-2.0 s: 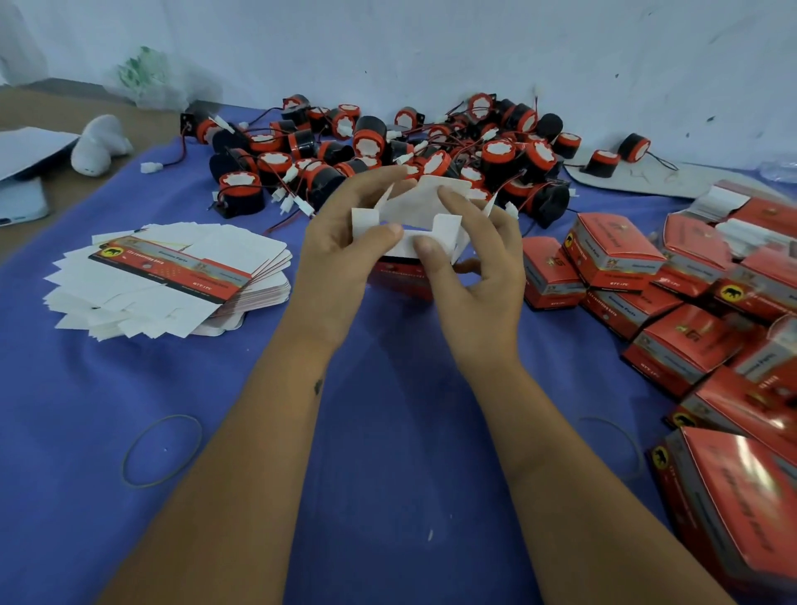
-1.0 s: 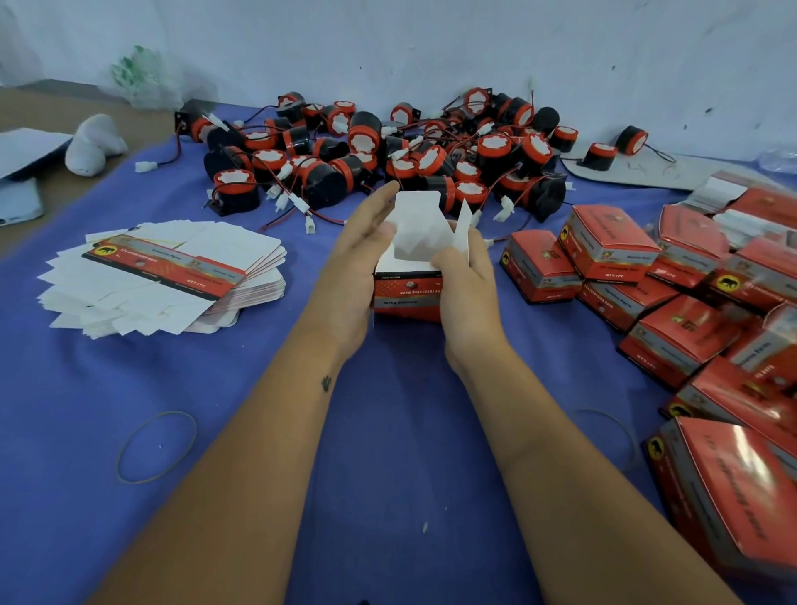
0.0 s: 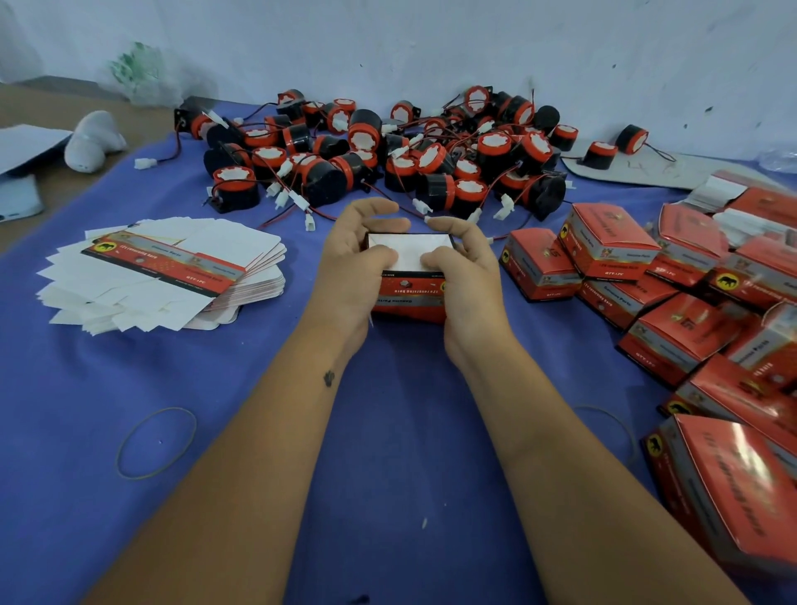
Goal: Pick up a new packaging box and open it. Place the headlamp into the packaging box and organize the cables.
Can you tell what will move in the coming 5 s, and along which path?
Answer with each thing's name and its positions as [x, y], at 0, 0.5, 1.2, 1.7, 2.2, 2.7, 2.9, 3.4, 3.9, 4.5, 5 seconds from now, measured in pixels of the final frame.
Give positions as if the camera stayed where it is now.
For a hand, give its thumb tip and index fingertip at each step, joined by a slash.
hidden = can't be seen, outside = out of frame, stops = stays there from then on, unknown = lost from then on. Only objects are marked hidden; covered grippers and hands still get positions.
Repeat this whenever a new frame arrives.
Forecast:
red packaging box: [410, 277] [408, 274] [397, 236] [332, 216] [345, 220] [347, 223] [344, 219] [340, 220] [394, 256] [396, 248] [422, 285]
red and black headlamp: [436, 191] [436, 191] [436, 191] [433, 183] [424, 187] [403, 190] [402, 189] [410, 195] [422, 233] [396, 250] [407, 273]
left hand: [388, 256]/[395, 211] [380, 214]/[392, 209] [371, 213]/[382, 223] [362, 225]/[315, 212] [377, 229]/[333, 221] [381, 231]/[329, 220] [380, 230]/[326, 218] [376, 228]/[327, 216] [411, 293]/[398, 252] [398, 284]/[390, 239] [423, 297]/[414, 248]
right hand: [425, 261]/[423, 224] [444, 220]/[411, 212] [419, 254]/[417, 238] [420, 193]/[424, 172] [399, 213]/[406, 183] [419, 216]/[422, 179] [401, 214]/[412, 160] [392, 193]/[420, 174] [393, 244]/[422, 201] [389, 254]/[383, 256] [478, 200]/[474, 187]

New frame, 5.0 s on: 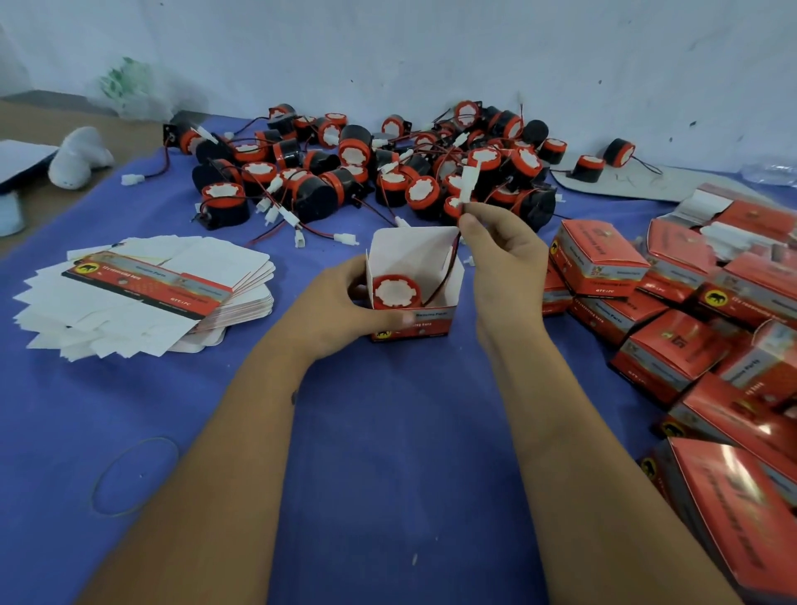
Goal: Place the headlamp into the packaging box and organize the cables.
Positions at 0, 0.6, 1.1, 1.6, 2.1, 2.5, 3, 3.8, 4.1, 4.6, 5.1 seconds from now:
red packaging box: [412, 303] [394, 288] [393, 299] [389, 294] [393, 292] [393, 293] [388, 291] [388, 289] [388, 286] stops
red and black headlamp: [396, 293] [380, 275] [385, 285] [379, 278] hidden hidden hidden hidden hidden hidden hidden
left hand: [413, 315]/[403, 266] [406, 289]/[380, 256] [403, 309]/[392, 264] [362, 247]/[399, 256] [378, 267]/[381, 241] [369, 267]/[377, 255] [378, 293]/[371, 256] [373, 276]/[376, 267] [380, 291]/[368, 267] [378, 288]/[377, 254] [379, 281]/[368, 260]
right hand: [467, 218]/[463, 205] [436, 246]/[430, 248] [406, 277]/[409, 268] [413, 259]/[394, 234] [418, 267]/[417, 242] [455, 293]/[417, 264] [412, 290]/[408, 262] [410, 279]/[412, 277] [408, 294]/[419, 278] [409, 292]/[418, 278] [410, 283]/[418, 286]

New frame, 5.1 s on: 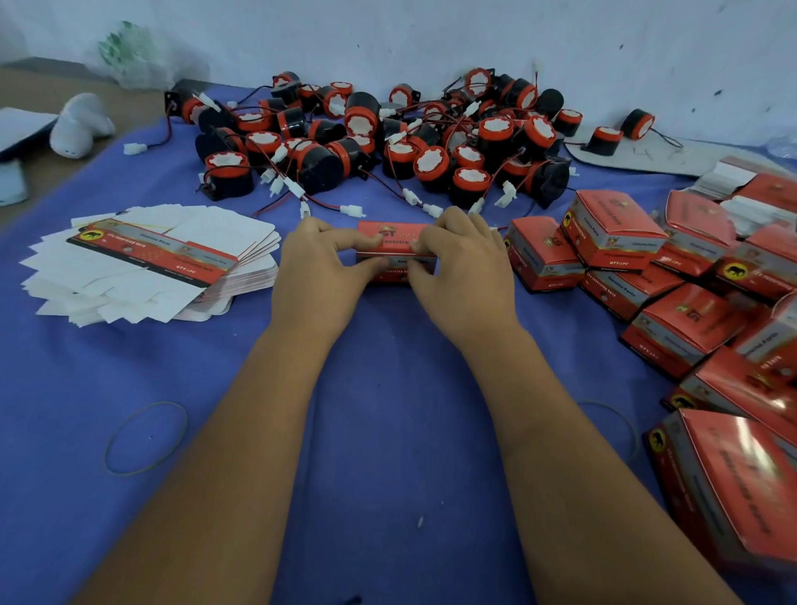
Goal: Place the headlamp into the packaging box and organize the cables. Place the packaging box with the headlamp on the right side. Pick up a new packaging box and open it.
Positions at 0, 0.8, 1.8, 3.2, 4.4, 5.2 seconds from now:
red packaging box: [395, 252] [478, 188] [674, 232] stops
red packaging box: [152, 252] [152, 252] [220, 250] [362, 143] [355, 198] [417, 229]
left hand: [386, 252]/[375, 231] [377, 219]/[380, 185] [312, 235]/[327, 202] [400, 234]/[385, 270] [331, 163]/[315, 156] [385, 169]/[427, 173]
right hand: [417, 254]/[426, 257] [455, 209]/[514, 156] [360, 271]/[350, 212] [451, 200]/[438, 211] [429, 228]/[421, 223] [422, 218]/[441, 181]

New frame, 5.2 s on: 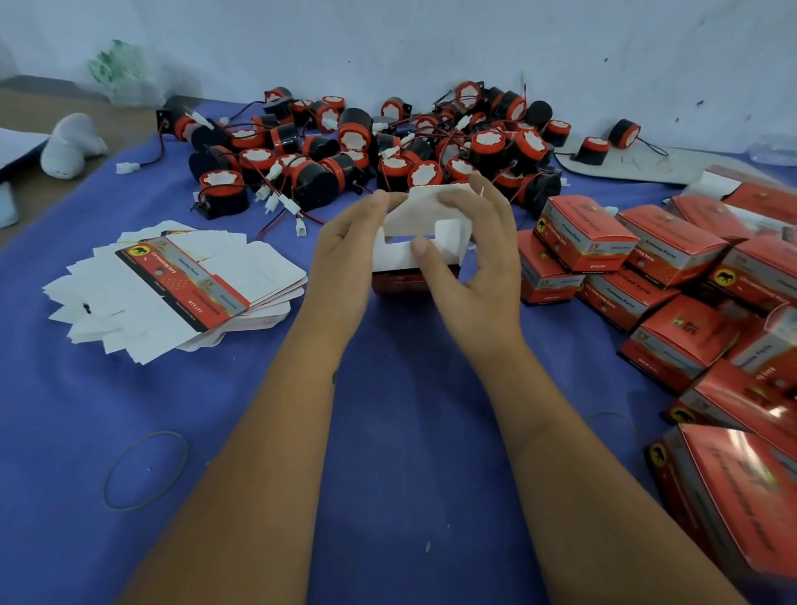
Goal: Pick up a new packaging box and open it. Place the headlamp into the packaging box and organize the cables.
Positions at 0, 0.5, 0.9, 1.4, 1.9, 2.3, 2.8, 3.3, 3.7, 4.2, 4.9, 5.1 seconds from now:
red packaging box: [417, 253] [440, 256] [428, 261] [420, 264] [425, 266] [421, 265] [403, 248] [357, 212] [360, 214] [368, 225] [397, 250] [389, 245]
red and black headlamp: [464, 196] [464, 196] [464, 196] [464, 196] [464, 196] [464, 196] [464, 196] [464, 196] [442, 206] [472, 206] [394, 241] [382, 253]
left hand: [383, 190]/[425, 195] [417, 211]/[440, 197] [395, 220]/[415, 189] [389, 228]/[406, 204] [410, 244]/[407, 177] [408, 213]/[419, 202] [394, 226]/[395, 237] [380, 226]/[326, 221] [384, 228]/[332, 219] [397, 238]/[335, 216] [410, 281]/[385, 231] [399, 268]/[377, 221]
right hand: [420, 238]/[437, 200] [447, 240]/[465, 197] [454, 216]/[434, 201] [432, 238]/[435, 213] [439, 246]/[439, 224] [440, 228]/[432, 230] [422, 266]/[418, 228] [457, 203]/[471, 156] [429, 223]/[456, 195] [443, 218]/[497, 182] [406, 250]/[402, 228] [395, 252]/[384, 247]

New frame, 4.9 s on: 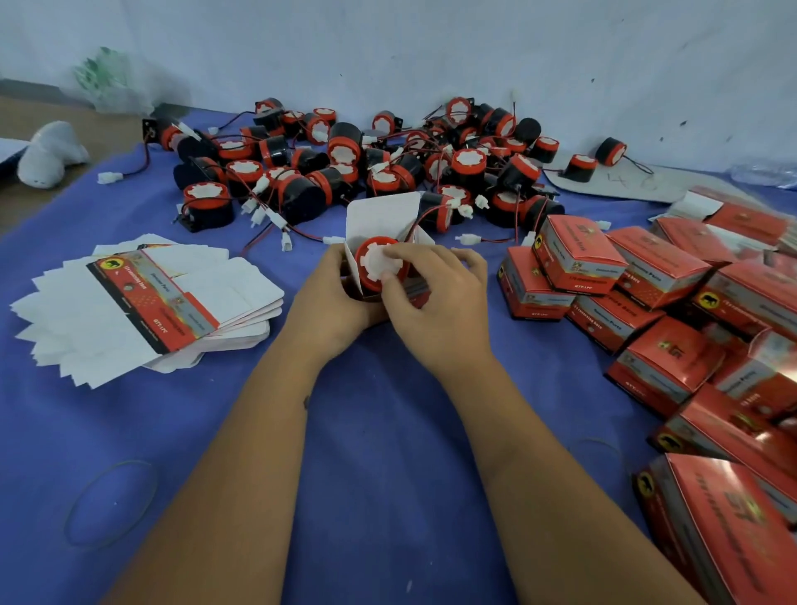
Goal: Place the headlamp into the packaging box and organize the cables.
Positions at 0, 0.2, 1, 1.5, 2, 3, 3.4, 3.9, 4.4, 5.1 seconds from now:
red packaging box: [384, 268] [376, 263] [395, 297] [393, 266] [389, 295] stops
red and black headlamp: [380, 261] [367, 272] [378, 284] stops
left hand: [397, 299]/[371, 249] [386, 287]/[363, 239] [402, 308]/[385, 247] [356, 304]/[377, 297] [405, 301]/[385, 247] [386, 268]/[382, 248] [383, 266]/[382, 247] [384, 266]/[386, 234] [392, 248]/[385, 238] [358, 253]/[388, 241]
right hand: [391, 270]/[388, 246] [381, 272]/[370, 265] [459, 223]/[454, 227] [334, 285]/[342, 298] [395, 252]/[388, 211] [415, 251]/[405, 266] [414, 264]/[406, 269] [386, 267]/[395, 248] [401, 266]/[385, 267] [412, 270]/[410, 248]

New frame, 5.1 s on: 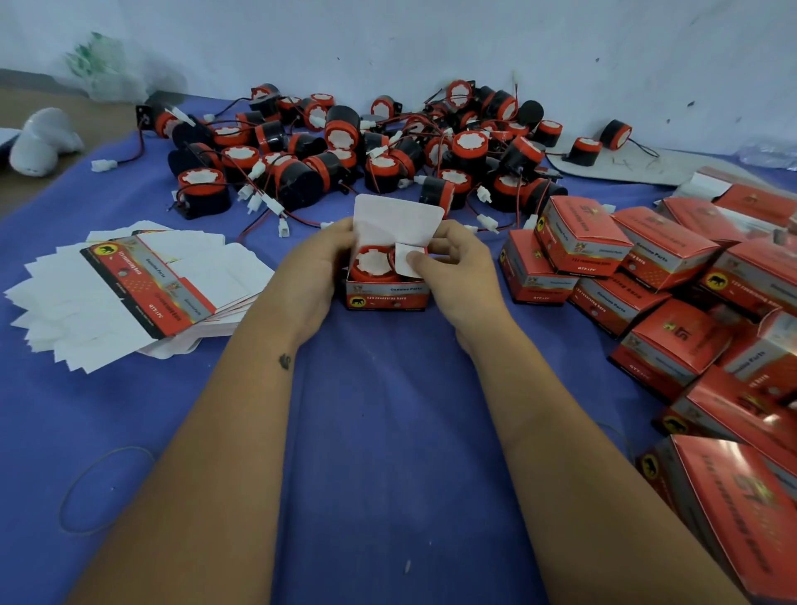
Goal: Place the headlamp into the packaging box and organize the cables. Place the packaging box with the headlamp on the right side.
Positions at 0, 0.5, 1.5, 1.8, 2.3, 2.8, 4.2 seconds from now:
red packaging box: [387, 277] [384, 280] [391, 267] [391, 265] [459, 322] [596, 329] [577, 320]
flat red and white box blank: [149, 286] [149, 286] [149, 286] [149, 286] [149, 286] [149, 286] [416, 195]
left hand: [355, 237]/[387, 224] [355, 260]/[384, 250] [375, 281]/[389, 239] [382, 277]/[393, 247] [319, 205]/[358, 197] [285, 274]/[266, 242] [375, 240]/[389, 233]
right hand: [411, 254]/[409, 231] [436, 274]/[405, 250] [410, 267]/[414, 260] [409, 272]/[416, 278] [372, 291]/[363, 225] [530, 283]/[530, 266] [451, 242]/[445, 234]

